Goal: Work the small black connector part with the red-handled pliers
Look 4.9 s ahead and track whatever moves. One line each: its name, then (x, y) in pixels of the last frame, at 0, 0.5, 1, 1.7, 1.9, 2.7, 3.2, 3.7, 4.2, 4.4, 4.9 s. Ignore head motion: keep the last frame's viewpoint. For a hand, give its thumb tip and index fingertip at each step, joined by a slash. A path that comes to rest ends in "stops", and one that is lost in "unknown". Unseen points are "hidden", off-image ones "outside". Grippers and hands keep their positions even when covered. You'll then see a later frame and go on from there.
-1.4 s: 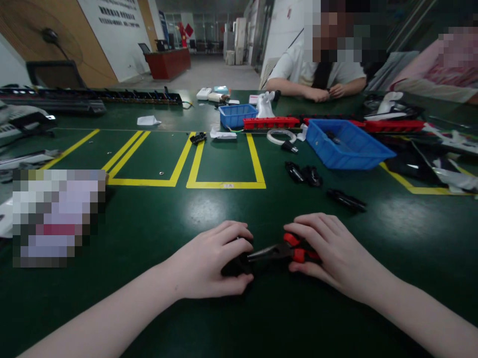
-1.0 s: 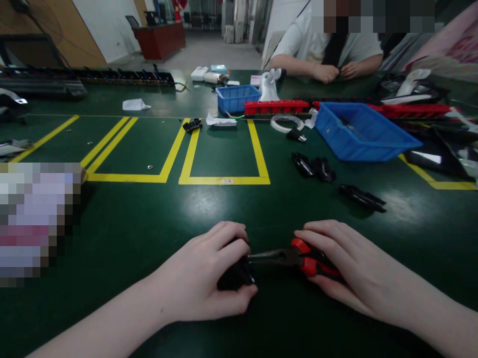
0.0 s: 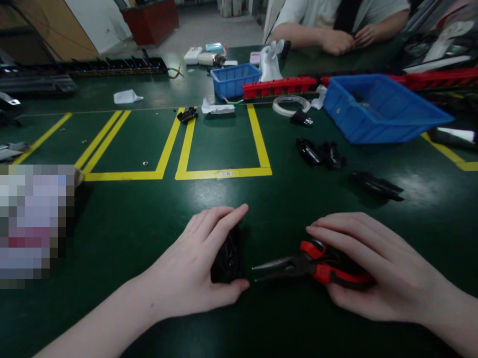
red-handled needle-nose pliers: (310, 266) (303, 264) (308, 268) (302, 268) (304, 267) (314, 284) (313, 287) (316, 279) (313, 271) (311, 271) (311, 274)
small black connector part: (227, 259) (230, 259) (233, 272) (235, 270) (236, 269) (242, 293) (239, 287) (241, 278) (241, 273) stops
left hand: (237, 275)/(249, 210) (242, 272)/(250, 230) (251, 287)/(258, 237) (256, 290)/(258, 236) (258, 292)/(257, 235) (276, 351)/(271, 258) (267, 320)/(271, 255) (257, 303)/(273, 244) (254, 291)/(268, 239) (255, 294)/(269, 243) (261, 307)/(267, 239)
right hand: (329, 264)/(308, 231) (320, 272)/(302, 235) (322, 277)/(310, 238) (319, 277)/(302, 238) (318, 270)/(299, 238) (326, 271)/(307, 247) (325, 278)/(309, 254) (328, 273)/(315, 251) (326, 264)/(312, 242) (324, 265)/(308, 243) (325, 265)/(308, 243)

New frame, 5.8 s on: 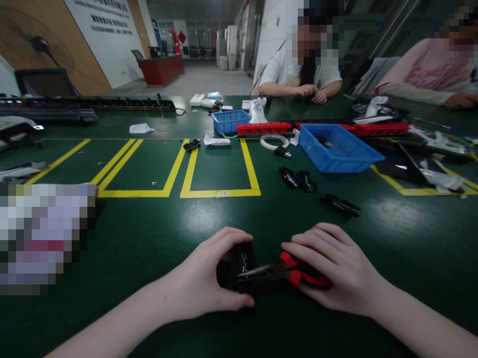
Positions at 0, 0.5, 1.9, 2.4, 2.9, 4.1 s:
red-handled needle-nose pliers: (288, 271) (287, 261) (287, 267) stops
left hand: (250, 301)/(257, 241) (246, 279)/(248, 228) (254, 293)/(245, 228) (260, 298)/(245, 238) (260, 300)/(243, 243) (263, 314)/(245, 254)

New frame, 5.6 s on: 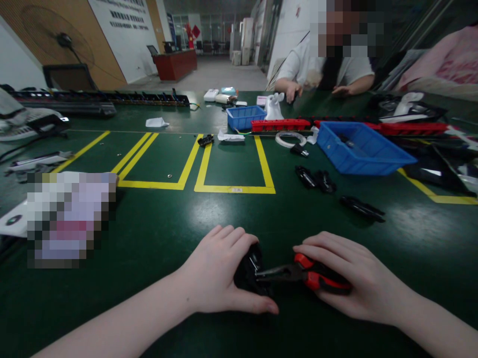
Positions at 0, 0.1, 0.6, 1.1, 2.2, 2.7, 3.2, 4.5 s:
small black connector part: (251, 271) (251, 271) (251, 267) (251, 262) (249, 264) (251, 264) (251, 265) (248, 258)
left hand: (280, 317)/(261, 247) (281, 317)/(261, 247) (281, 314)/(261, 242) (265, 291)/(266, 229) (269, 287)/(269, 234) (274, 297)/(268, 236) (276, 302)/(268, 236) (261, 275)/(267, 229)

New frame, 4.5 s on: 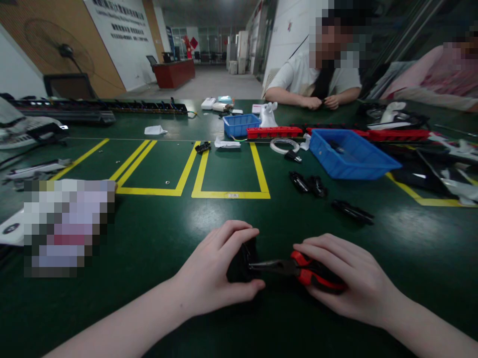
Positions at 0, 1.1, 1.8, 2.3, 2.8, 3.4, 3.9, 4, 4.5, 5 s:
red-handled needle-nose pliers: (299, 268) (299, 268) (298, 268) (299, 266) (298, 269) (297, 256) stops
left hand: (256, 278)/(261, 232) (260, 283)/(263, 236) (261, 289)/(264, 238) (261, 289)/(261, 238) (263, 292)/(256, 230) (253, 267)/(251, 244) (261, 280)/(256, 246) (262, 281)/(257, 248) (256, 271)/(257, 246) (258, 281)/(255, 250)

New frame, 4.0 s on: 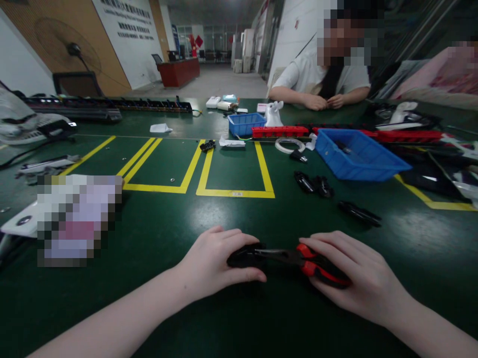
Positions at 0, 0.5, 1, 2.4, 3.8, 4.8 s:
left hand: (266, 280)/(261, 247) (260, 269)/(261, 245) (262, 280)/(259, 248) (270, 295)/(261, 255) (269, 282)/(260, 254) (268, 283)/(262, 254)

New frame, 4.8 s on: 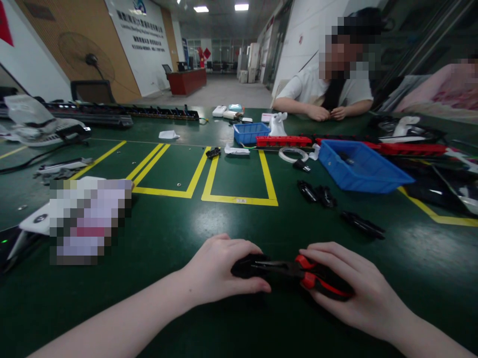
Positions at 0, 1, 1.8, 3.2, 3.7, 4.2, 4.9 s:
left hand: (270, 291)/(265, 262) (271, 280)/(263, 256) (268, 286)/(263, 257) (270, 287)/(265, 258) (271, 285)/(265, 258) (270, 281)/(266, 256) (269, 287)/(268, 254)

